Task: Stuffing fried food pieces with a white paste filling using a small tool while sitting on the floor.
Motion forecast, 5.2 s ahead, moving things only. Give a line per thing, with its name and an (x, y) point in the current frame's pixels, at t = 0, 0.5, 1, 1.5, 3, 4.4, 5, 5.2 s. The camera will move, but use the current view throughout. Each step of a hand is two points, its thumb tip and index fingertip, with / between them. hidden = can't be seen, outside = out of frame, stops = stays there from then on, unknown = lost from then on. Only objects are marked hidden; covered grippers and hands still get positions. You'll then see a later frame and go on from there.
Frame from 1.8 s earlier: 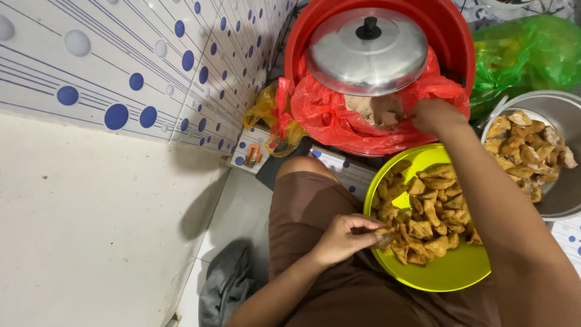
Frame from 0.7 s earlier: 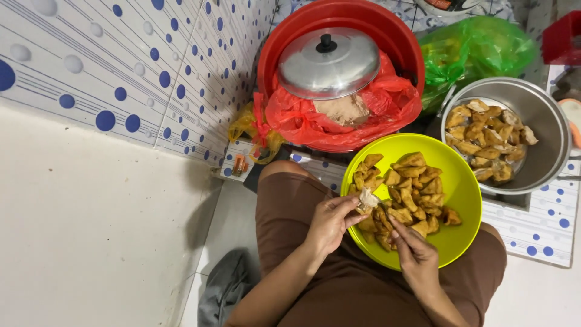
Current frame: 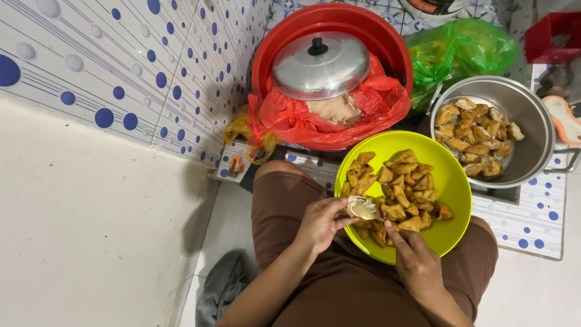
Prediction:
small gold spoon: (379, 218) (385, 223) (386, 227) (383, 230) (388, 229) (383, 216) (496, 162) (495, 144)
fried tofu piece: (355, 206) (352, 210) (352, 195) (360, 214) (362, 216) (372, 242) (479, 172) (477, 159)
left hand: (341, 202)/(349, 204) (339, 205)/(347, 207) (343, 200)/(343, 188) (358, 219)/(359, 204) (353, 215)/(355, 208) (368, 231)/(375, 228) (368, 212)/(375, 215) (370, 209)/(375, 212)
right hand: (400, 245)/(390, 223) (418, 251)/(400, 227) (408, 250)/(400, 234) (402, 249)/(394, 239) (412, 253)/(401, 235) (393, 243)/(387, 232) (487, 178)/(489, 171) (485, 160)/(491, 153)

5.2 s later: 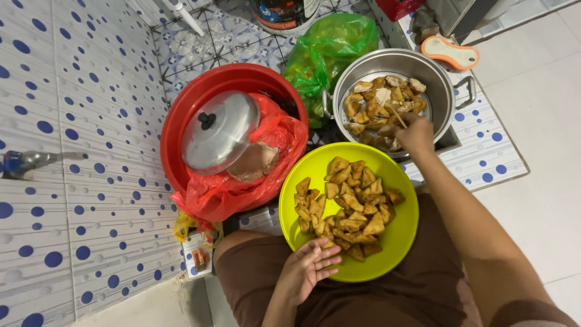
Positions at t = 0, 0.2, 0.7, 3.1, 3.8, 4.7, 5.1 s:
small gold spoon: (395, 112) (389, 115) (416, 168) hidden (362, 233) (345, 243) (345, 242)
fried tofu piece: hidden hidden hidden (333, 261) (343, 264) (336, 271) (336, 273)
left hand: (316, 247)/(328, 241) (314, 244)/(325, 238) (313, 233)/(310, 223) (329, 273)/(323, 264) (345, 288)/(334, 283) (328, 281)/(323, 260) (324, 272)/(326, 263)
right hand: (397, 131)/(398, 121) (391, 132)/(393, 123) (415, 185)/(419, 181) outside (345, 269)/(358, 257) (346, 277)/(344, 266) (348, 277)/(345, 265)

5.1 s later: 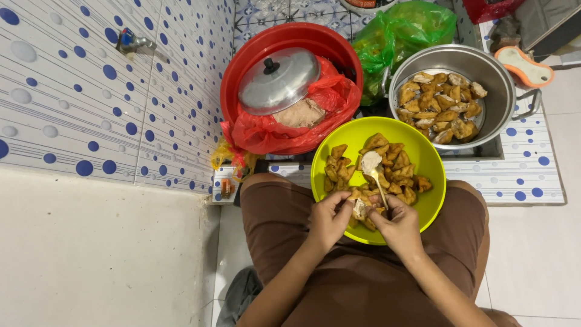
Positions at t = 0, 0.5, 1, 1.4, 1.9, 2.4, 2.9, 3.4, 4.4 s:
small gold spoon: (378, 182) (367, 189) (357, 180) (319, 115) (311, 107) (322, 115) (322, 108) (351, 167) (362, 205)
fried tofu piece: (361, 206) (354, 215) (342, 209) (338, 200) (331, 196) (327, 195) (322, 192) (319, 181) (337, 198)
left hand: (350, 202)/(354, 196) (346, 215)/(345, 209) (337, 212)/(335, 206) (332, 204)/(330, 197) (325, 199)/(324, 195) (321, 198)/(321, 193) (315, 195)/(318, 189) (305, 183)/(314, 181) (322, 196)/(329, 195)
right hand: (371, 212)/(371, 202) (367, 221)/(365, 209) (354, 206)/(358, 195) (344, 128)/(332, 119) (323, 105)/(319, 102) (336, 110)/(337, 115) (336, 107)/(332, 108) (372, 171)/(362, 168) (395, 228)/(372, 207)

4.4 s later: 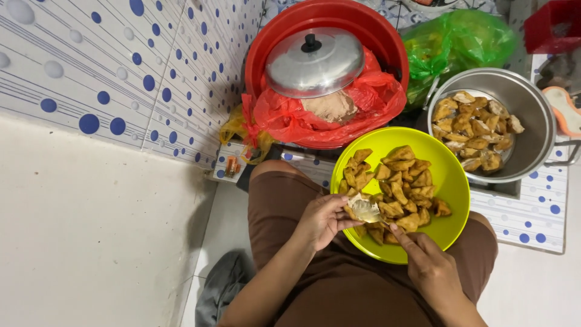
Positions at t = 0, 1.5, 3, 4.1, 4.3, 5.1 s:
small gold spoon: (383, 221) (386, 232) (389, 224) (397, 229) (395, 231) (391, 238)
fried tofu piece: (358, 207) (367, 215) (364, 217) (371, 216) (375, 223) (374, 225)
left hand: (343, 201)/(350, 202) (357, 216)/(356, 203) (351, 205)/(358, 204) (357, 212)/(364, 203) (360, 222)/(368, 211) (359, 221)/(366, 212)
right hand: (412, 252)/(396, 227) (415, 258)/(401, 243) (411, 253)/(402, 235) (431, 265)/(419, 241) (434, 266)/(417, 242) (432, 272)/(415, 249)

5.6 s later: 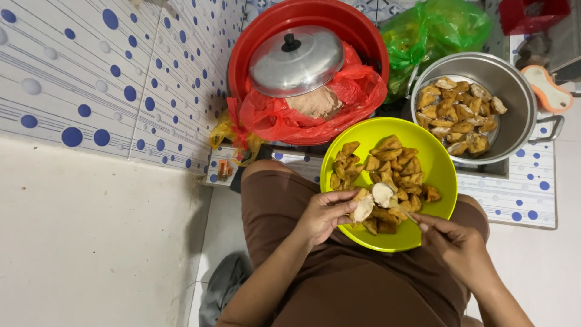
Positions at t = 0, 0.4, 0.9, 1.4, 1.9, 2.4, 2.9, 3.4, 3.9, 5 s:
small gold spoon: (399, 209) (382, 235) (388, 229) (389, 197) (393, 189) (509, 119) (513, 115) (468, 161) (447, 190) (438, 192)
fried tofu piece: (361, 206) (354, 197) (342, 189) (375, 232) (380, 217) (481, 138) (506, 128) (499, 127) stops
left hand: (351, 205)/(358, 194) (344, 198)/(347, 187) (333, 192)/(336, 181) (374, 225)/(377, 215) (383, 206)/(385, 195) (369, 187)/(371, 183) (368, 184)/(370, 179) (355, 174)/(359, 161) (390, 208)/(387, 198) (418, 223)/(417, 220)
right hand: (426, 235)/(417, 218) (416, 252)/(398, 241) (420, 242)/(403, 231) (401, 220)/(397, 215) (404, 208)/(402, 207) (507, 138)/(510, 137) (509, 133)/(512, 135) (466, 180)/(462, 180) (440, 206)/(439, 206) (414, 210)/(428, 203)

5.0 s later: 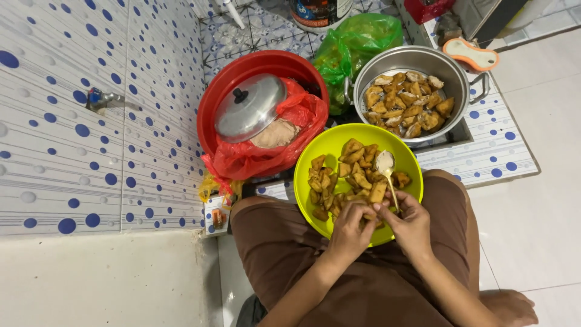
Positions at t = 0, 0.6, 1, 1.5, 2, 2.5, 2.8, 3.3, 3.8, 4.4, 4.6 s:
small gold spoon: (390, 183) (381, 188) (373, 193) (368, 195) (362, 195) (353, 194) (342, 193) (326, 164) (288, 126) (289, 134) (293, 135)
fried tofu piece: (376, 195) (366, 207) (360, 213) (356, 219) (353, 220) (346, 223) (338, 222) (323, 206) (316, 200) stops
left hand: (378, 215)/(373, 213) (370, 220)/(358, 203) (352, 215)/(352, 203) (353, 217)/(355, 209) (347, 218)/(348, 210) (338, 222)/(338, 215) (330, 223)/(330, 217) (315, 210)/(316, 206) (309, 207)/(309, 202) stops
right hand: (376, 205)/(387, 195) (369, 217)/(375, 204) (367, 220)/(369, 211) (366, 224)/(368, 213) (362, 222)/(364, 210) (360, 224)/(356, 212) (352, 221)/(347, 209) (343, 180)/(345, 174) (300, 123)/(297, 123) (299, 126)/(304, 131) (304, 125)/(309, 131)

